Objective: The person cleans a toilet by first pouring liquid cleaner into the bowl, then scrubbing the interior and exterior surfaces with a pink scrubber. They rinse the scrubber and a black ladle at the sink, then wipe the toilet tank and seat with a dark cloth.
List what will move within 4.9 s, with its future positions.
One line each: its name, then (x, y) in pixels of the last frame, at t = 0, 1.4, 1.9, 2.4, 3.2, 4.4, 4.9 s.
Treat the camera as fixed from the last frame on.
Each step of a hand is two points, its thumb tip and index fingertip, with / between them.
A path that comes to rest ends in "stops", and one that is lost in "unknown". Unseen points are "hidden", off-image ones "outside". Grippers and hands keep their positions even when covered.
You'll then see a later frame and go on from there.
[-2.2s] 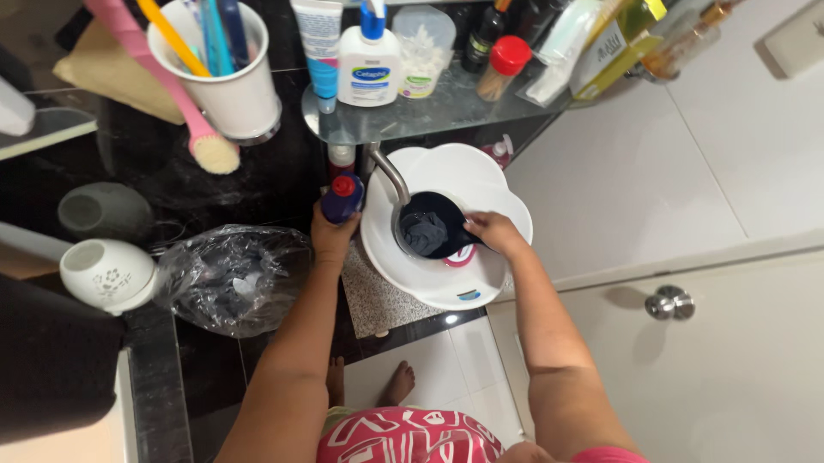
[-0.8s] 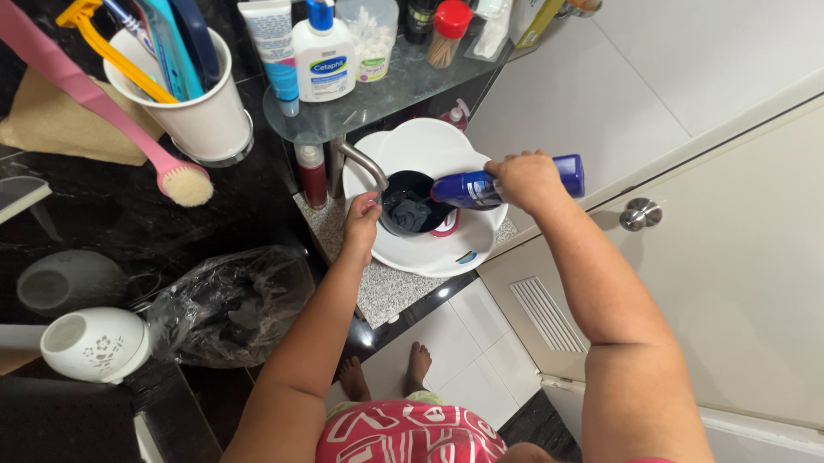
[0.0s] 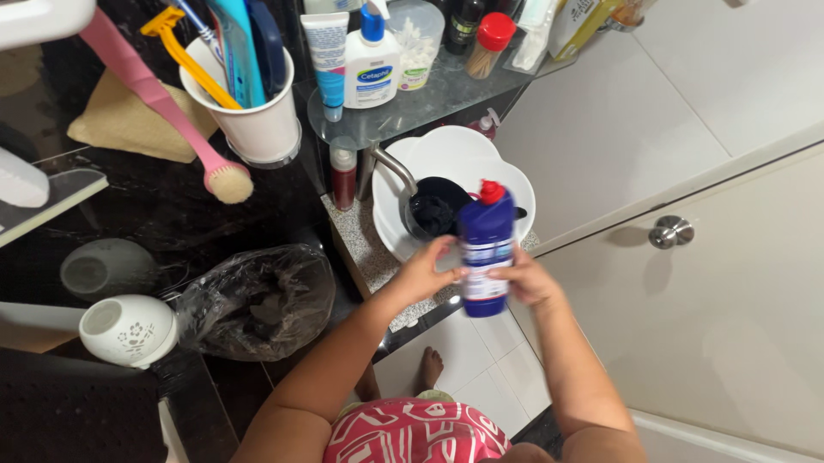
blue cleaner bottle with red cap: (487, 252) (328, 177) stops
dark cloth: (433, 213) (428, 165) (407, 199) (413, 196) (426, 171) (385, 190) (391, 187)
left hand: (460, 269)/(447, 242) (416, 220)/(417, 214) (407, 222)/(408, 221) (409, 211)/(410, 208) (421, 166)/(428, 170) (390, 152)/(382, 137) (380, 150)/(373, 142)
right hand: (489, 273)/(485, 240) (440, 140)/(442, 144) (418, 204)/(409, 190) (412, 195)/(405, 184) (439, 157)/(439, 166) (391, 181)/(387, 174) (451, 180)/(449, 179)

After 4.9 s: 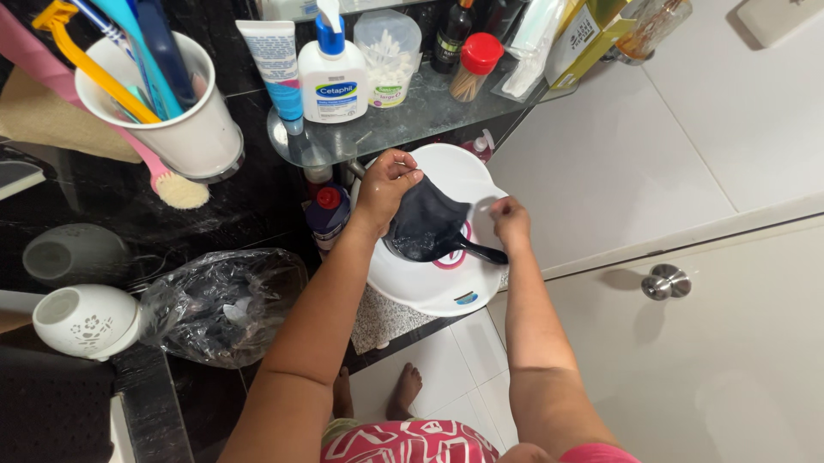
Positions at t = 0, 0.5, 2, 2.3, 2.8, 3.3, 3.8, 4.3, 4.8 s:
dark cloth: (425, 213) (446, 206) (454, 213) (451, 209) (449, 197) (451, 213) (440, 219) (422, 205) (428, 212)
left hand: (421, 178)/(416, 169) (438, 213)/(441, 207) (439, 191)/(449, 193) (439, 186)/(450, 184) (440, 186)/(447, 192) (424, 184)/(436, 196) (424, 178)/(424, 194) (417, 215)/(416, 192) (424, 220)/(420, 189)
right hand: (487, 214)/(486, 213) (429, 235)/(431, 230) (461, 193)/(459, 187) (458, 189)/(463, 179) (451, 189)/(450, 193) (467, 183)/(459, 199) (460, 188)/(455, 187) (422, 224)/(416, 214) (431, 202)/(422, 189)

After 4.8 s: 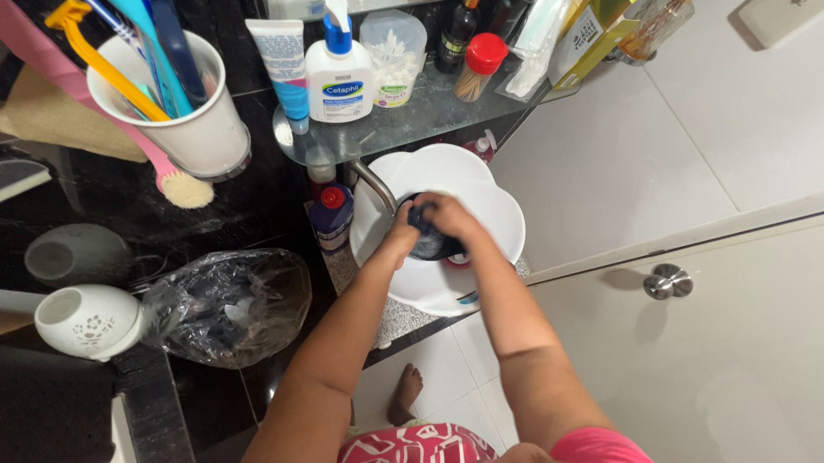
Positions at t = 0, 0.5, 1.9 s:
dark cloth: (425, 225) (469, 215) (447, 224)
left hand: (421, 233)/(418, 202) (469, 210)/(467, 195) (456, 228)/(453, 234)
right hand: (427, 215)/(418, 203) (474, 204)/(456, 202) (450, 193)/(446, 205)

